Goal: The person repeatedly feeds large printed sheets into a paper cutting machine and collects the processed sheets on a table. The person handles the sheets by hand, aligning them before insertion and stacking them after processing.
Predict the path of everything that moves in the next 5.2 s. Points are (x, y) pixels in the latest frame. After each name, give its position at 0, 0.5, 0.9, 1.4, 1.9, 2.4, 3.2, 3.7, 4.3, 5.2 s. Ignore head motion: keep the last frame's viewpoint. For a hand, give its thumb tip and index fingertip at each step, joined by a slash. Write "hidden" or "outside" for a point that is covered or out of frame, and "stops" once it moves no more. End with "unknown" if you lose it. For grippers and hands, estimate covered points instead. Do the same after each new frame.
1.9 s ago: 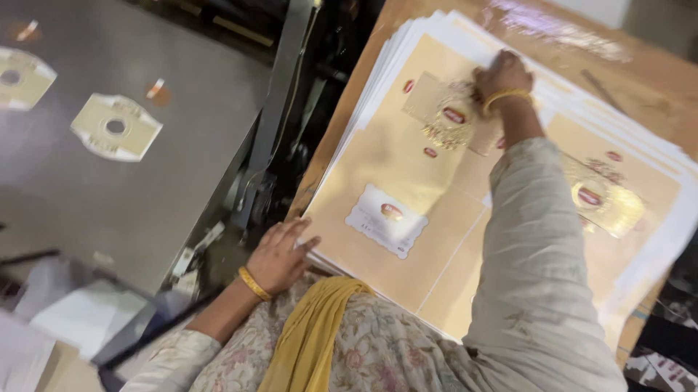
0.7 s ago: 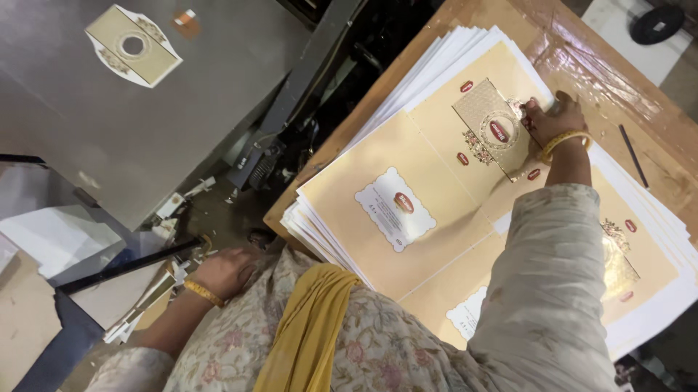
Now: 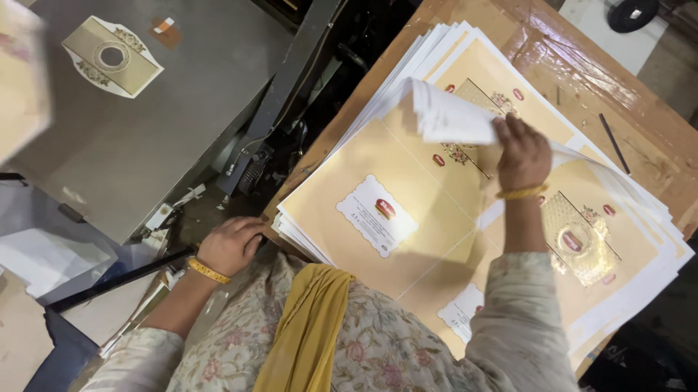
bunch of printed cream sheets: (469, 223) (470, 216) (468, 202) (476, 205) (460, 213) stops
printed cream packaging sheet: (20, 82) (20, 82) (20, 82) (20, 82) (20, 82) (20, 82) (20, 82) (20, 82) outside (481, 49)
left hand: (259, 238)/(261, 227) (261, 229)/(263, 221) (258, 234)/(260, 223) (250, 240)/(253, 230) (231, 256)/(227, 251) (210, 261)/(210, 254) (188, 244)/(190, 236) (195, 243)/(197, 241) (198, 243)/(199, 237) (256, 137)/(266, 131)
right hand: (506, 131)/(498, 120) (504, 127)/(501, 128) (497, 127)/(498, 126) (493, 119)/(502, 129) (455, 128)/(475, 90) (428, 98)/(438, 49) (397, 136)/(412, 102) outside outside (642, 291)/(639, 242)

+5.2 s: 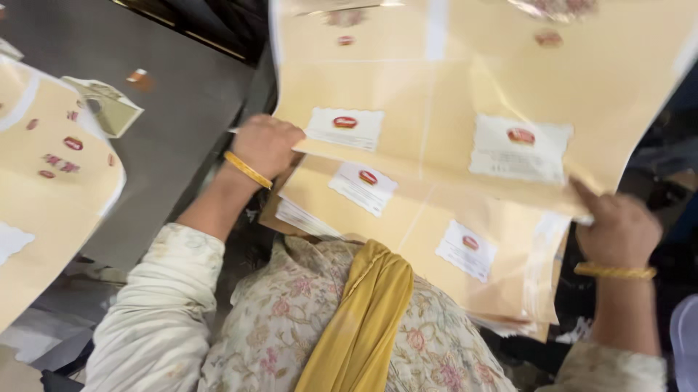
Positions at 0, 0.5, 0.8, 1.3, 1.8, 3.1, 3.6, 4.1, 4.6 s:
printed cream packaging sheet: (436, 71) (435, 179) (455, 179) (471, 194) (484, 193) stops
printed cream packaging sheet: (38, 174) (38, 174) (38, 174) (38, 174) (38, 174) (38, 174) (38, 174) (38, 174) outside
left hand: (290, 144)/(296, 140) (300, 230)/(309, 199) (315, 217)/(326, 202) (331, 244)/(337, 218) (230, 275)/(234, 269) (221, 272)/(216, 266) (241, 261)/(236, 255) (248, 257)/(245, 257) (255, 272)/(248, 274)
right hand: (580, 213)/(566, 178) (492, 311)/(495, 284) (494, 323)/(517, 302) (389, 259)/(388, 220) (368, 247)/(353, 216) (353, 241)/(347, 217) (361, 205)/(345, 206) (347, 105)/(344, 93) outside

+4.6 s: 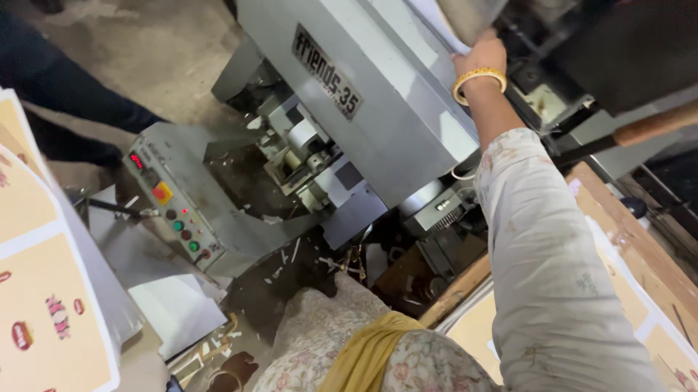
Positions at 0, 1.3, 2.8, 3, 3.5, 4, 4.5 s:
printed cream packaging sheet: (453, 20) outside (597, 355) (597, 355) (597, 355) (597, 355) hidden
printed cream packaging sheet: hidden (251, 236) (467, 85) (435, 88) (396, 161) (635, 389) outside
left hand: (266, 362)/(258, 355) (419, 341)/(432, 336) (276, 343)/(275, 338) (274, 347)/(275, 342) (358, 273)/(364, 243) (431, 289)/(433, 289) (385, 309)/(398, 310)
right hand: (453, 61)/(481, 42) outside (471, 81)/(491, 80) (436, 95)/(460, 84) (525, 230)/(511, 205) outside outside

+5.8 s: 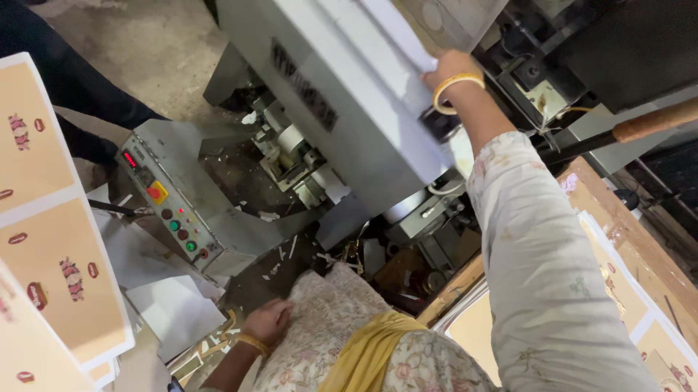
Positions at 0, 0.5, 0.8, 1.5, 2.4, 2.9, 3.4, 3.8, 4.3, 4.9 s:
printed cream packaging sheet: (401, 33) (442, 92) (603, 288) (539, 381) (600, 334) (600, 334) (600, 334) (600, 334) hidden hidden
printed cream packaging sheet: (27, 338) (27, 338) (27, 338) (27, 338) (441, 48) (358, 65) (506, 257) (569, 382) (537, 364) (545, 366)
printed cream packaging sheet: hidden hidden hidden hidden (30, 292) (30, 292) (30, 292) (30, 292) (30, 292) (240, 168)
left hand: (289, 310)/(291, 303) (388, 220)/(404, 187) (411, 240)/(432, 228) (373, 345)/(389, 317) (271, 314)/(273, 306) (282, 275)/(284, 264) (378, 224)/(411, 204) (413, 344)/(428, 339) (381, 340)/(407, 332) (400, 376)/(420, 342)
right hand: (424, 78)/(439, 63) (622, 223)/(589, 187) outside outside (441, 62)/(466, 40) (401, 92)/(411, 85) (657, 386)/(634, 343) outside outside (606, 360)/(622, 350)

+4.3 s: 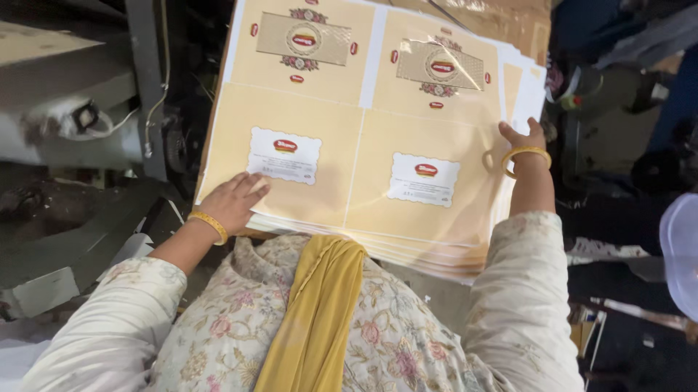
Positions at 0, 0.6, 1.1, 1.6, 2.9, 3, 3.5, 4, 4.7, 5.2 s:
printed cream packaging sheet: (365, 114) (355, 109) (384, 67) (384, 67) hidden hidden hidden hidden hidden hidden
printed cream packaging sheet: (38, 44) outside outside outside (341, 119) (341, 115) (373, 72) (373, 72) (373, 72) hidden
printed cream packaging sheet: hidden hidden outside outside hidden hidden hidden outside outside (334, 134)
left hand: (249, 211)/(266, 186) (286, 225)/(286, 186) (189, 247)/(186, 231) (88, 219)/(59, 191) (230, 222)/(231, 180) (234, 214)/(238, 183) (203, 220)/(196, 197) (193, 258)/(192, 246) (70, 97)/(23, 34) (238, 185)/(245, 176)
right hand: (505, 126)/(541, 114) (427, 63)/(433, 41) outside outside (460, 234)/(453, 212) (454, 220)/(448, 196) outside outside outside (446, 212)/(441, 196)

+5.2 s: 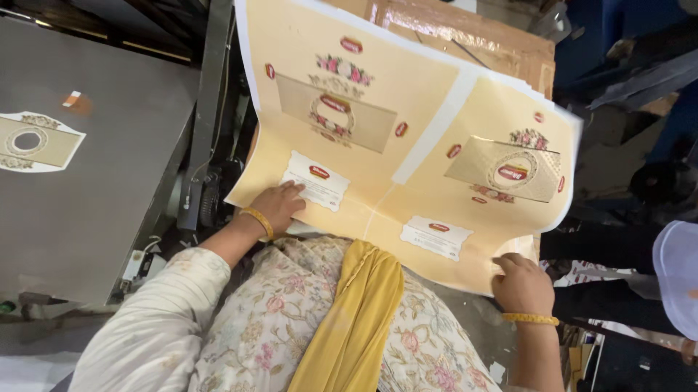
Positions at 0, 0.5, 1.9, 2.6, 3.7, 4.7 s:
printed cream packaging sheet: (393, 180) (398, 164) (430, 158) (388, 184) (400, 185) (400, 185)
left hand: (292, 214)/(300, 207) (284, 216)/(296, 206) (280, 231)/(283, 190) (278, 232)/(283, 195) (209, 330)/(208, 316) (200, 325)/(206, 316)
right hand: (498, 272)/(492, 256) (394, 190)/(410, 166) (495, 284)/(506, 269) (349, 213)/(346, 185) (310, 228)/(301, 214) (316, 228)/(302, 215)

